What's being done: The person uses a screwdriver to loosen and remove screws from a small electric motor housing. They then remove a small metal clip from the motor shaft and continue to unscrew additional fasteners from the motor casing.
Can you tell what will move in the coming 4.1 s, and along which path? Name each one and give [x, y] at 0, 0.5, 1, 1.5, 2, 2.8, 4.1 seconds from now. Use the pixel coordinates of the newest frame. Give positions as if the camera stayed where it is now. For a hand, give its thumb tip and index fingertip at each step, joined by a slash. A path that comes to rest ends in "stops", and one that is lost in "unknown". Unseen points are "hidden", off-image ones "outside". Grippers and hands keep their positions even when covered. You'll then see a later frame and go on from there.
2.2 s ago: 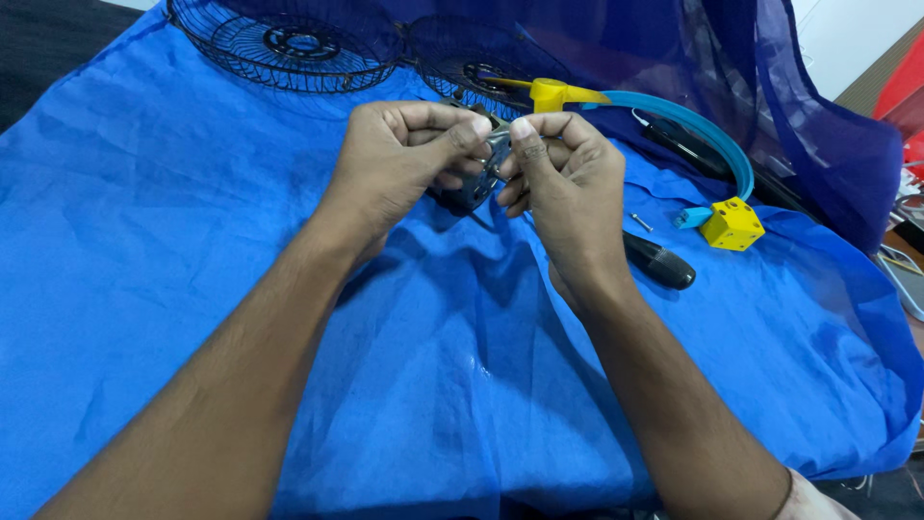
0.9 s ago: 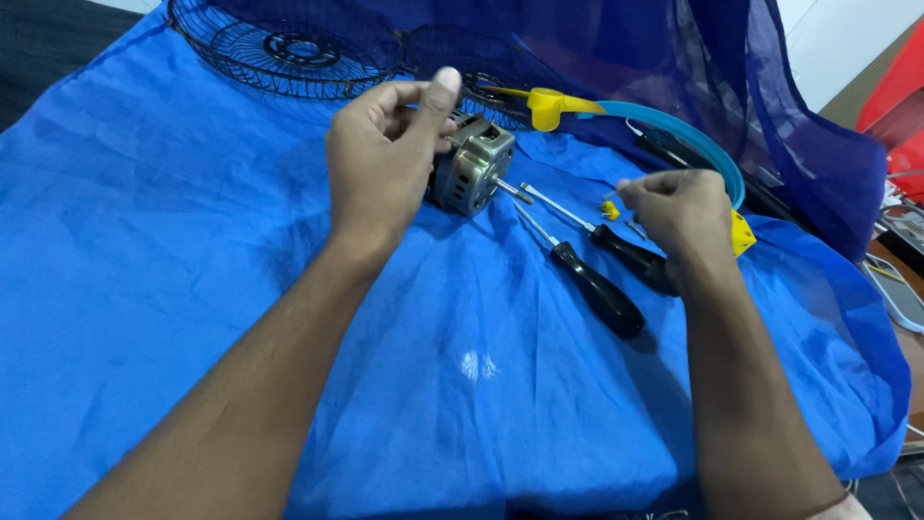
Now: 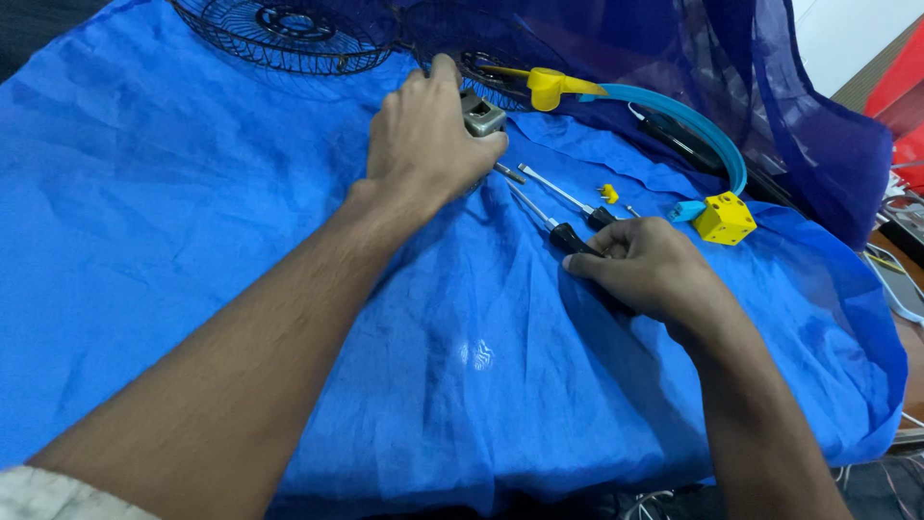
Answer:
small metal electric motor: [474, 124] [418, 112] [423, 115] [420, 117] [421, 109] [426, 115] [432, 116]
black-handled screwdriver: [573, 246] [568, 183] [555, 193] [536, 195] [530, 180] [525, 182] [541, 203]
left hand: [490, 134]/[447, 81] [459, 122]/[416, 61] [453, 130]/[415, 60] [457, 132]/[415, 64] [450, 126]/[408, 61] [455, 135]/[415, 64] [464, 140]/[425, 70]
right hand: [570, 267]/[587, 266] [579, 184]/[570, 210] [564, 207]/[564, 216] [539, 210]/[549, 215] [536, 194]/[545, 210] [534, 197]/[536, 216] [579, 185]/[525, 230]

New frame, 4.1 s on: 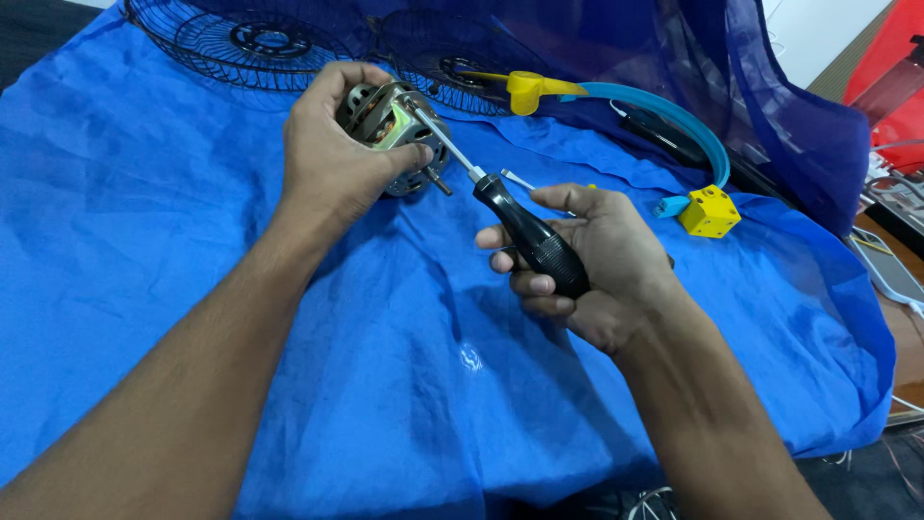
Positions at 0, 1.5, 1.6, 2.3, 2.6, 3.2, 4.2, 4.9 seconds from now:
small metal electric motor: [391, 130] [380, 118] stops
black-handled screwdriver: [507, 211] [510, 188] [511, 185] [512, 180] [509, 183] [508, 183] [509, 184] [517, 174]
left hand: [432, 151]/[388, 83] [421, 135]/[377, 81] [420, 135]/[376, 80] [419, 133]/[375, 82] [417, 129]/[374, 85] [418, 129]/[367, 79] [421, 131]/[376, 82] [423, 132]/[375, 84]
right hand: [547, 190]/[496, 238] [552, 178]/[524, 178] [551, 181]/[552, 162] [531, 201]/[546, 181] [550, 189]/[544, 179] [558, 186]/[536, 206] [568, 179]/[541, 208] [557, 196]/[558, 179]

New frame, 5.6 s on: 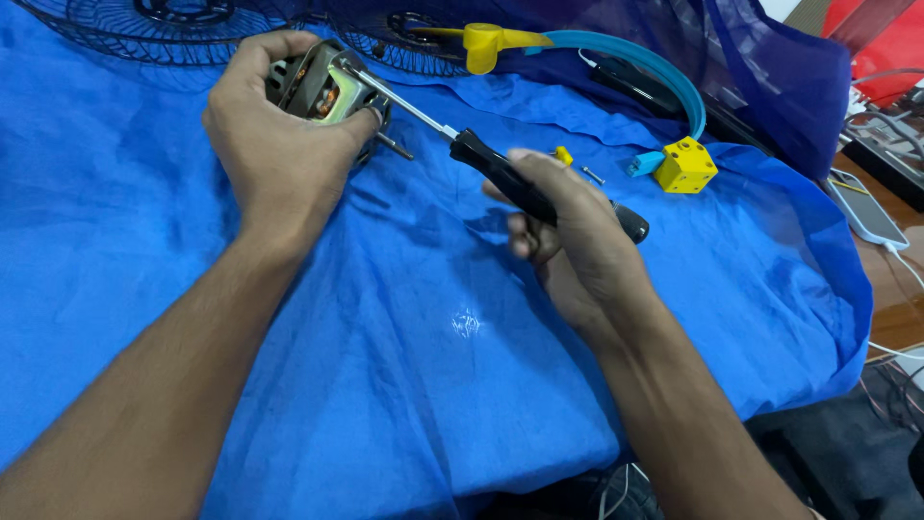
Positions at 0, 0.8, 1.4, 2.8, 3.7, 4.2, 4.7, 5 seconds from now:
small metal electric motor: [326, 92] [322, 87] [327, 90] [341, 91] [348, 98] [346, 97] [346, 96] [325, 80]
black-handled screwdriver: [479, 157] [483, 158] [486, 161] [504, 135] [523, 134] [523, 126] [522, 95] [509, 104]
left hand: [370, 104]/[315, 46] [370, 98]/[310, 45] [375, 97]/[317, 50] [382, 99]/[325, 44] [381, 110]/[338, 54] [378, 109]/[334, 55] [378, 109]/[332, 47] [364, 91]/[305, 28]
right hand: [523, 161]/[517, 160] [536, 155]/[512, 179] [543, 157]/[519, 185] [591, 140]/[571, 135] [584, 141]/[587, 130] [554, 133]/[594, 108] [587, 70]/[582, 98] [572, 87]/[550, 117]

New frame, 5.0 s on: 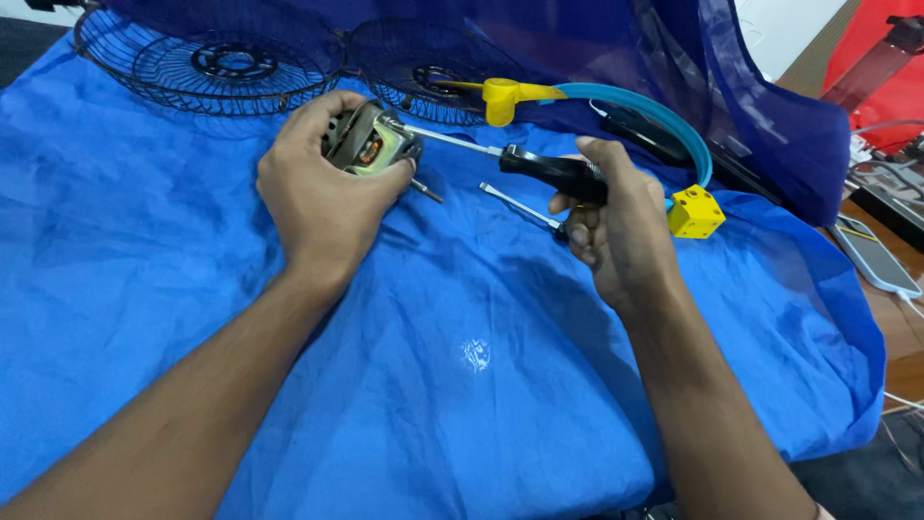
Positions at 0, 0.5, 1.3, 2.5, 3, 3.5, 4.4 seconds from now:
right hand: [588, 152]/[568, 176] [571, 171]/[597, 134] [575, 163]/[556, 164] [567, 169]/[554, 167] stops

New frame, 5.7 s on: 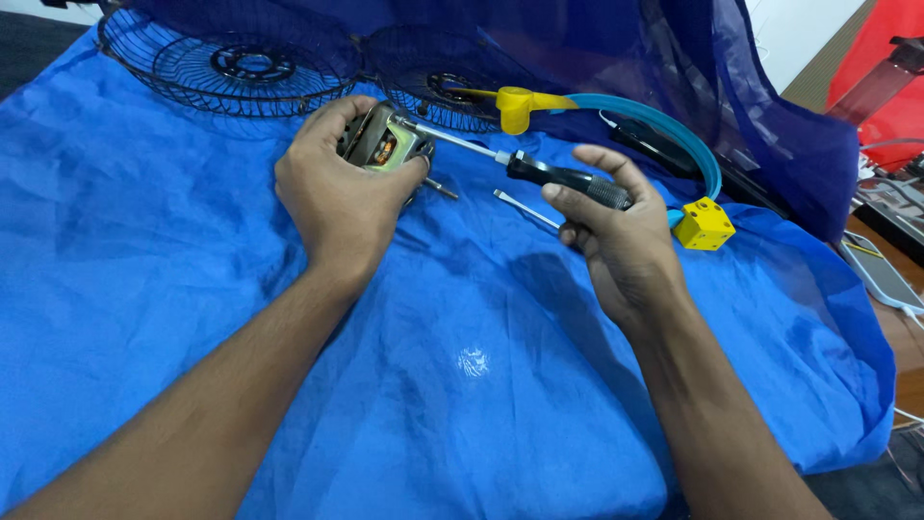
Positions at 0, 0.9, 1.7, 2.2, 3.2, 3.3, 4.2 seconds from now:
right hand: [565, 184]/[576, 159] [573, 179]/[577, 159] [572, 180]/[553, 191] [577, 181]/[582, 154] [575, 177]/[569, 163] [573, 188]/[578, 165] [596, 169]/[569, 177]

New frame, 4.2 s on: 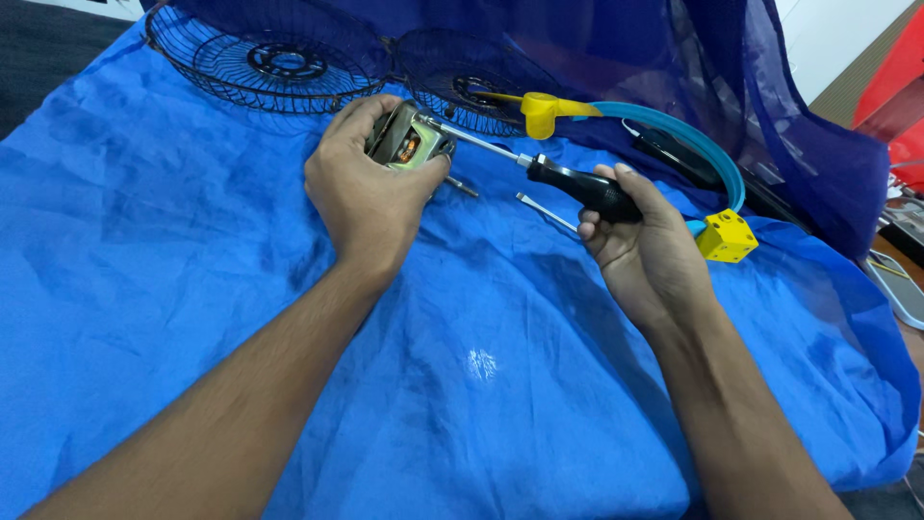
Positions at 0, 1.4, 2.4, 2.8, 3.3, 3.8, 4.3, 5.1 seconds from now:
small metal electric motor: [407, 142] [404, 138] [395, 130] stops
black-handled screwdriver: [556, 176] [560, 138] [562, 134] [562, 135] [555, 137] [551, 135] [543, 139] [546, 146]
left hand: [434, 151]/[397, 107] [430, 144]/[390, 98] [427, 127]/[372, 88] stops
right hand: [625, 169]/[597, 176] [610, 117]/[592, 121] [587, 141]/[593, 130] [588, 138]/[595, 131] [578, 143]/[587, 136] [574, 140]/[581, 133] [568, 144]/[573, 136] [597, 124]/[574, 124]

